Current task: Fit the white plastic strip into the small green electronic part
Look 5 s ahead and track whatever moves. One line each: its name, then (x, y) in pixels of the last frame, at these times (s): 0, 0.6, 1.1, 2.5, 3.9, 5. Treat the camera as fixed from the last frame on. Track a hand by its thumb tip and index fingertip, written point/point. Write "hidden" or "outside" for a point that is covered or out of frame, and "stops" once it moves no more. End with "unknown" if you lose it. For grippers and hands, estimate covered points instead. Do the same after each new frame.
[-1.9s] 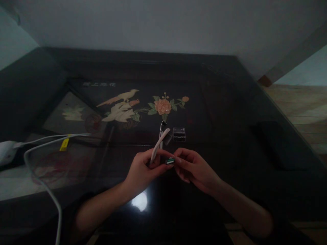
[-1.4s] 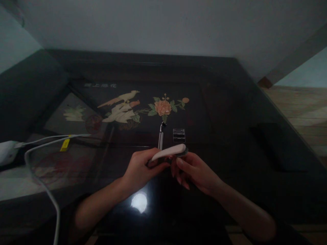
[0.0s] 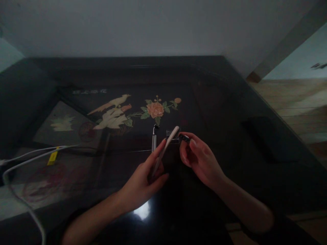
white cleaning brush: (165, 149) (165, 152) (165, 152) (170, 156) (168, 155) (170, 157)
left hand: (166, 176)/(164, 141) (167, 177)/(167, 144) (166, 175)/(167, 144) (165, 171)/(173, 149) (163, 168)/(171, 147) (166, 172)/(174, 150)
right hand: (188, 139)/(179, 137) (187, 140)/(180, 136) (186, 140)/(179, 136) (184, 141)/(179, 135) stops

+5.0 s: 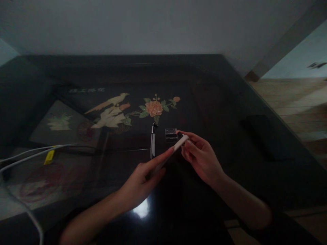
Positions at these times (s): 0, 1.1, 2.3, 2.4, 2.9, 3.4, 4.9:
white cleaning brush: (169, 155) (165, 150) (165, 148) (165, 150) (170, 156) (164, 148) (164, 148)
left hand: (164, 170)/(172, 148) (162, 165)/(168, 144) (160, 163)/(165, 142) (161, 164)/(166, 143) (163, 172)/(173, 149) (160, 161)/(165, 141) (160, 161)/(165, 141)

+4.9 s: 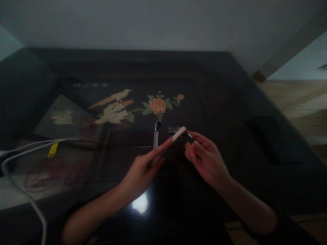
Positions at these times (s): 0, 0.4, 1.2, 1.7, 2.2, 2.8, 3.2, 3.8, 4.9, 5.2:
white cleaning brush: (168, 146) (173, 153) (168, 146) (169, 148) (174, 154) (168, 145) (171, 150) (172, 151) (174, 154) (172, 151)
left hand: (163, 159)/(169, 139) (166, 166)/(174, 145) (163, 159)/(169, 139) (165, 162)/(172, 142) (167, 169)/(178, 148) (164, 158)/(169, 139) (165, 164)/(172, 143) (165, 164)/(173, 144) (166, 169)/(177, 147) (165, 165)/(174, 146)

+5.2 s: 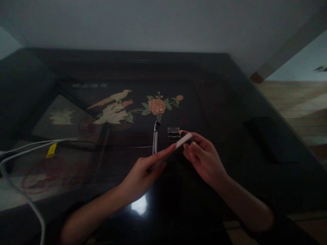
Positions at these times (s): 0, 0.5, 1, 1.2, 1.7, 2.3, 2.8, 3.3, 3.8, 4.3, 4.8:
left hand: (164, 165)/(173, 146) (163, 159)/(169, 140) (165, 167)/(175, 146) (165, 169)/(175, 148) (162, 159)/(168, 140) (164, 166)/(173, 146) (164, 164)/(174, 145) (162, 160)/(168, 141) (165, 169)/(175, 150) (163, 160)/(169, 141) (164, 164)/(172, 143)

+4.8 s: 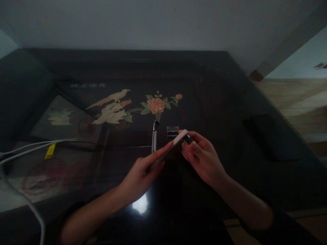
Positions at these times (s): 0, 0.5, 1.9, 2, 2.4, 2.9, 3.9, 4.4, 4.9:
left hand: (163, 163)/(171, 142) (165, 169)/(176, 148) (163, 165)/(172, 146) (163, 163)/(171, 143) (161, 160)/(167, 140) (165, 168)/(174, 148) (163, 163)/(170, 142) (164, 168)/(173, 148) (162, 159)/(167, 139)

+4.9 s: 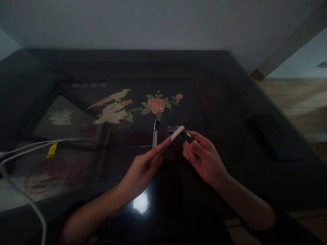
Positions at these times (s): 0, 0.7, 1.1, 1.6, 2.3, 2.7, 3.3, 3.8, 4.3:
white cleaning brush: (167, 145) (173, 153) (168, 147) (168, 147) (169, 149) (166, 145) (174, 154) (166, 145) (170, 150)
left hand: (162, 158)/(167, 139) (166, 169)/(174, 147) (163, 160)/(170, 141) (163, 161)/(169, 140) (163, 162)/(172, 143) (161, 159)/(167, 139) (164, 167)/(176, 148) (162, 158)/(167, 138) (163, 163)/(172, 144)

